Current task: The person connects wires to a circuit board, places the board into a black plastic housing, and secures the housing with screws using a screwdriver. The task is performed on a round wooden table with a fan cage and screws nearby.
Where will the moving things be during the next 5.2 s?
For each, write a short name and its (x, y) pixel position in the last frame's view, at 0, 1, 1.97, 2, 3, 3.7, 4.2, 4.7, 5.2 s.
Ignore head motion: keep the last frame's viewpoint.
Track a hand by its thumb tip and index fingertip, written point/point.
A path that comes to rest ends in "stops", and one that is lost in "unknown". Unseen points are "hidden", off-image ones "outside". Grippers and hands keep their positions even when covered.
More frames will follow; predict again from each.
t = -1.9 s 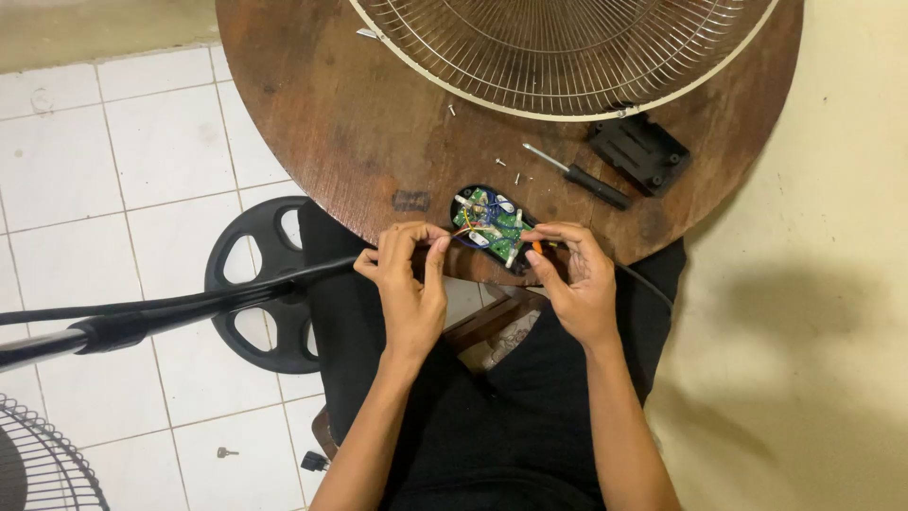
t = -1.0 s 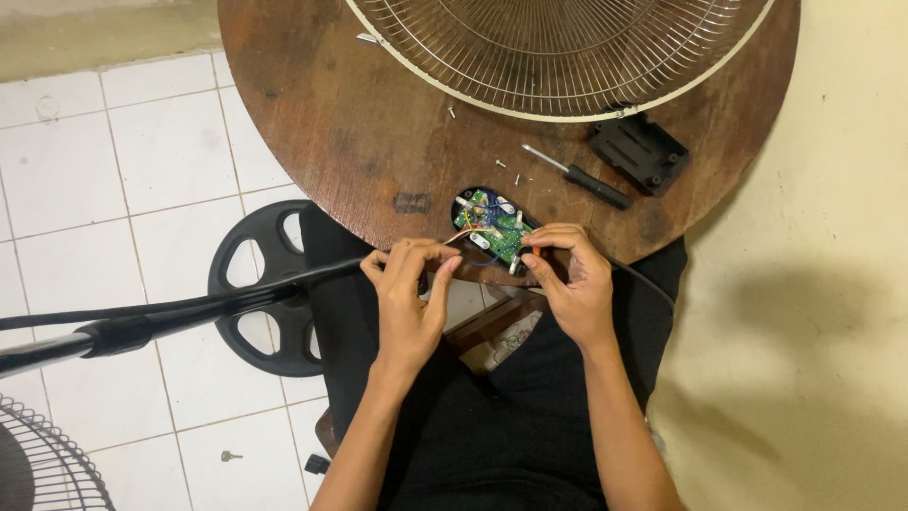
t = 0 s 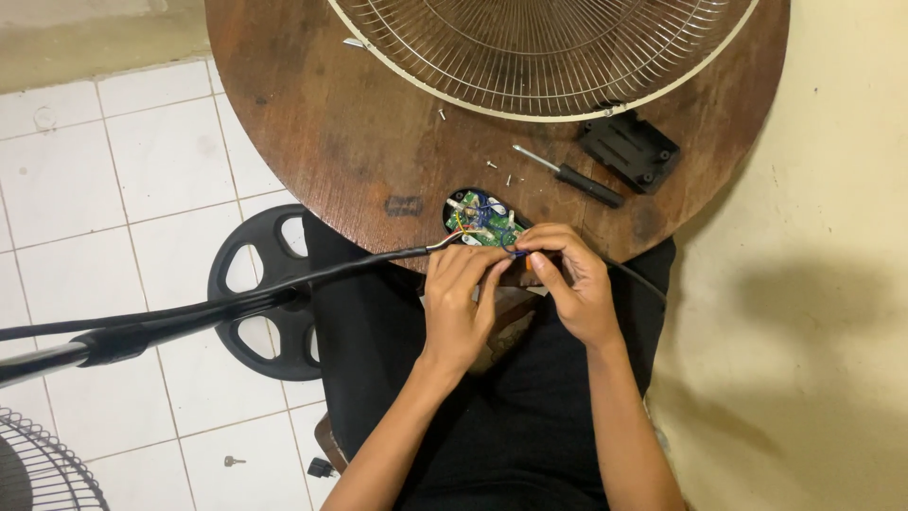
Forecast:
thin blue wire: (514, 254) (524, 246) (521, 246) (520, 246) (527, 251) (531, 249) (531, 251) (551, 240) (532, 245)
left hand: (503, 265)/(504, 253) (512, 258)/(505, 250) (511, 257)/(505, 246) (511, 257)/(505, 246) (527, 263)/(520, 250) (484, 256)/(482, 240) (481, 239)/(462, 206) (484, 241)/(462, 206) (471, 240)/(458, 206)
right hand: (533, 258)/(524, 247) (536, 253)/(531, 235) (530, 259)/(531, 240) (531, 259)/(531, 240) (528, 266)/(537, 243) (539, 261)/(544, 237) (536, 258)/(536, 251) (557, 241)/(544, 256) (500, 267)/(513, 230)

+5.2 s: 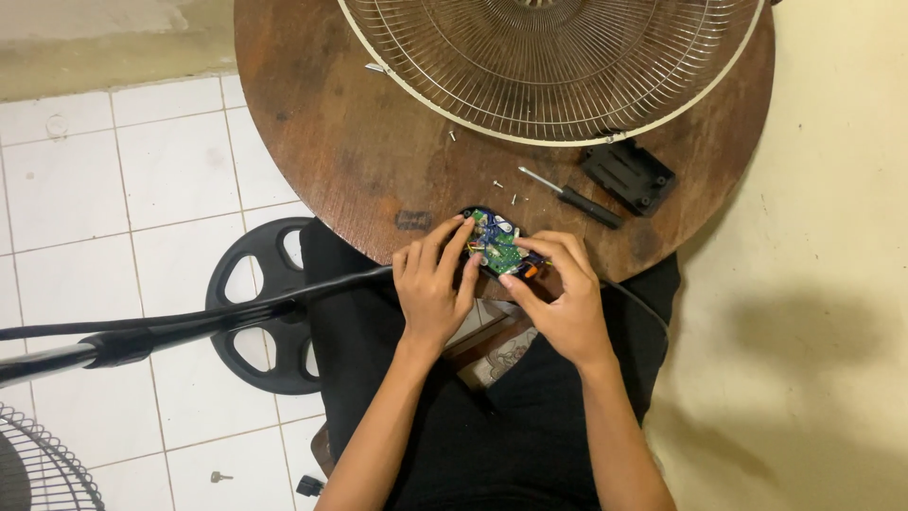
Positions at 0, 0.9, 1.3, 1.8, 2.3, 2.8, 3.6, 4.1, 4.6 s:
thin blue wire: (536, 260) hidden hidden (541, 255) hidden hidden (560, 249) (570, 247) (584, 243)
left hand: (477, 253)/(466, 220) (499, 262)/(483, 236) (479, 258)/(487, 236) (486, 238)/(478, 223) (485, 236)/(478, 235) (461, 264)/(457, 249) (463, 255)/(463, 245) (461, 254)/(461, 244) (456, 248)/(456, 239)
right hand: (505, 280)/(518, 244) (523, 260)/(519, 245) (511, 276)/(513, 254) (518, 267)/(519, 250) (496, 257)/(509, 228) (497, 253)/(503, 246) (554, 247)/(532, 241) (591, 237)/(558, 231) (615, 234)/(576, 227)

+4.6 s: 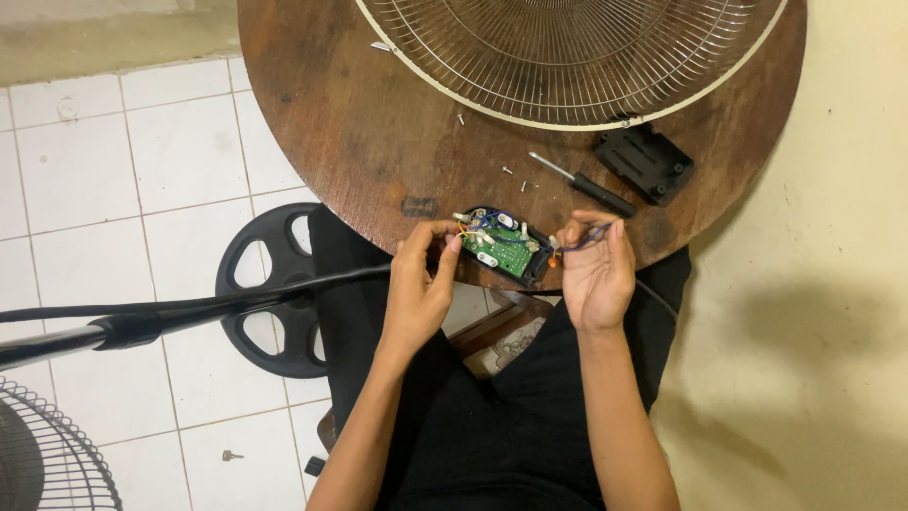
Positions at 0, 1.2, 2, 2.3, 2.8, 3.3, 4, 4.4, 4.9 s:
thin blue wire: (590, 234) (597, 237) (550, 255) (550, 256) (552, 258) (557, 262) (551, 291) (539, 292) (530, 299)
left hand: (458, 238)/(459, 228) (461, 246)/(459, 235) (469, 266)/(465, 249) (482, 253)/(480, 229) (542, 297)/(528, 271) (535, 277)/(534, 263) (524, 281)/(524, 269) (525, 287)/(523, 276) (522, 288)/(523, 272)
right hand: (623, 225)/(583, 217) (640, 218)/(607, 205) (546, 242)/(543, 217) (540, 244)/(549, 227) (565, 238)/(571, 235) (577, 257)/(576, 250) (544, 326)/(548, 306) (530, 331)/(535, 320) (508, 335)/(511, 328)

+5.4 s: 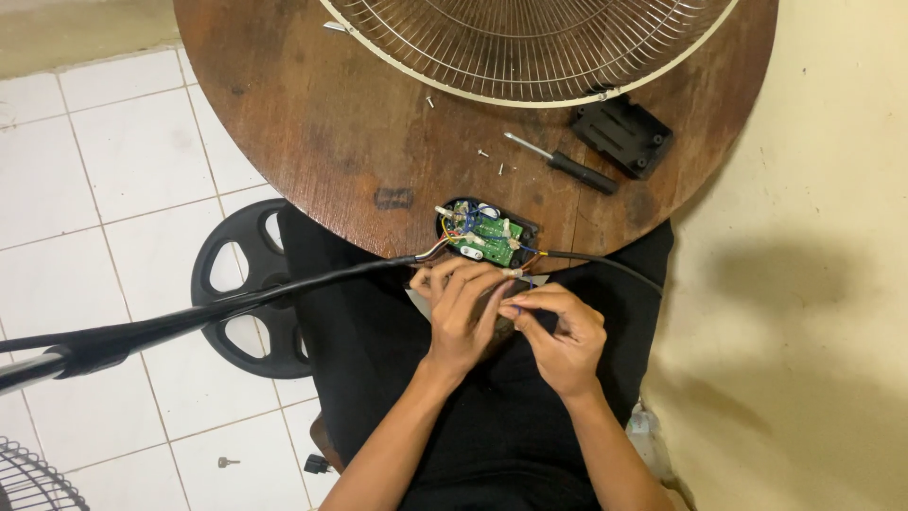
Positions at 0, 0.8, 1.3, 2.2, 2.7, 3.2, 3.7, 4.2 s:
thin blue wire: (528, 284) (519, 255) (499, 246) (521, 248) (519, 262) (514, 262) (523, 259) (526, 265)
left hand: (508, 287)/(503, 273) (467, 246)/(462, 227) (465, 253)/(458, 238) (455, 247)/(449, 232) (453, 249)/(448, 232) (442, 246)/(447, 231) (452, 263)/(451, 240) (463, 261)/(457, 246)
right hand: (509, 308)/(520, 297) (500, 261)/(502, 236) (486, 254)/(492, 229) (519, 257)/(518, 241) (489, 262)/(491, 247) (483, 260)/(484, 243) stops

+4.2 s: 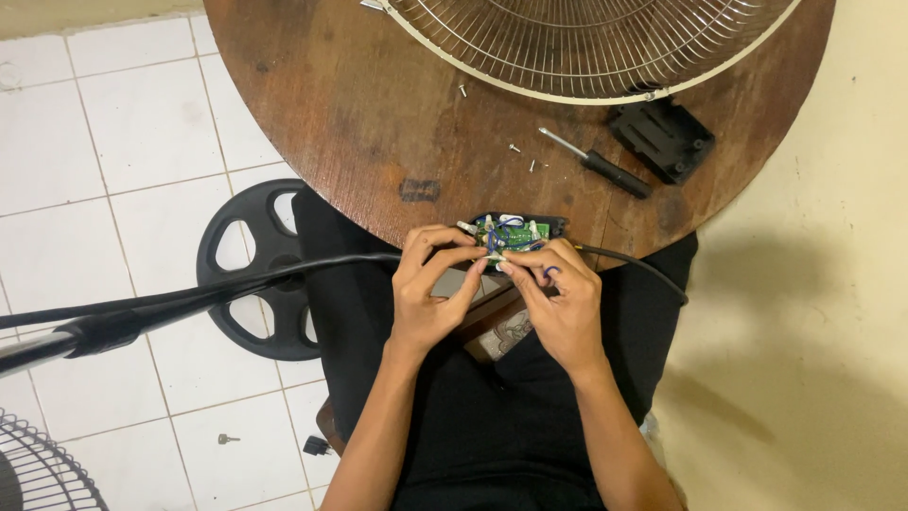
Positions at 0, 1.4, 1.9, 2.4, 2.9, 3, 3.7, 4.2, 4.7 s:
green circuit board with wires: (511, 238) (502, 248) (506, 253) stops
thin blue wire: (550, 271) (545, 247) (533, 218) (532, 211) (532, 206) (534, 213) (508, 223) stops
left hand: (484, 262)/(480, 247) (471, 220)/(473, 211) (475, 215)/(476, 210) (477, 211)/(480, 212) (476, 207)/(477, 214) (476, 204)/(476, 215) (476, 201)/(476, 223) stops
right hand: (503, 267)/(507, 250) (499, 246)/(501, 220) (490, 225)/(500, 224) (493, 217)/(506, 224) (507, 227)/(530, 204) (526, 233)/(537, 214) (505, 257)/(509, 246) (504, 253)/(513, 239) (502, 248)/(511, 239)

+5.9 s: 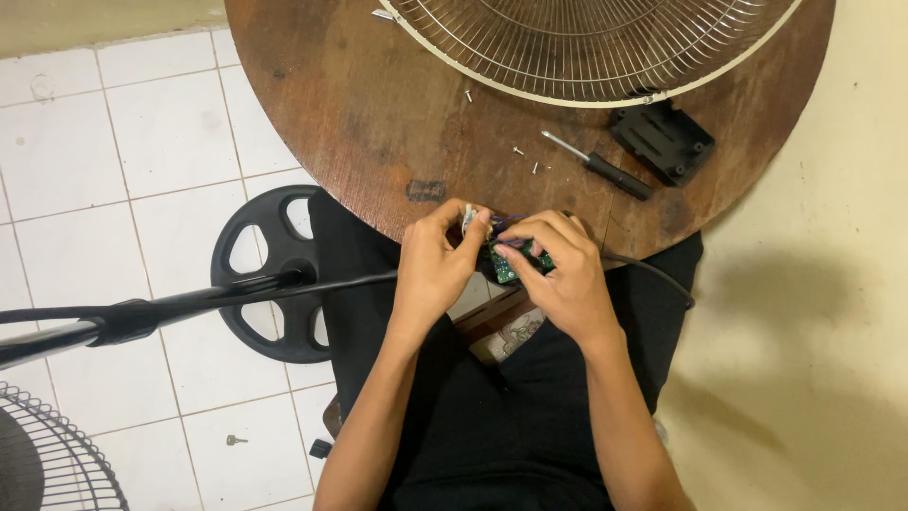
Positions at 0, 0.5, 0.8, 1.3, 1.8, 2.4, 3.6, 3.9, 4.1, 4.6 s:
green circuit board with wires: (516, 258) (516, 261) (516, 262) (513, 264) (514, 264) (510, 270) (533, 245) (533, 242) (539, 240) (542, 237)
black oval plastic housing: (518, 251) (519, 252) (519, 253) (517, 252) (517, 254) (516, 255) (534, 249) (535, 245) (539, 243) (542, 240)
left hand: (486, 212)/(482, 220) (485, 214)/(486, 219) (485, 216)/(489, 221) (484, 218)/(488, 223) (486, 221)/(488, 222) (483, 222)/(486, 221) (516, 289)/(517, 244) (522, 277)/(514, 233) (525, 279)/(526, 239) (521, 272)/(527, 234)
right hand: (499, 253)/(506, 238) (501, 251)/(502, 234) (501, 254)/(501, 236) (494, 251)/(498, 235) (502, 254)/(505, 237) (492, 251)/(503, 250) (515, 276)/(547, 217) (516, 272)/(538, 211) stops

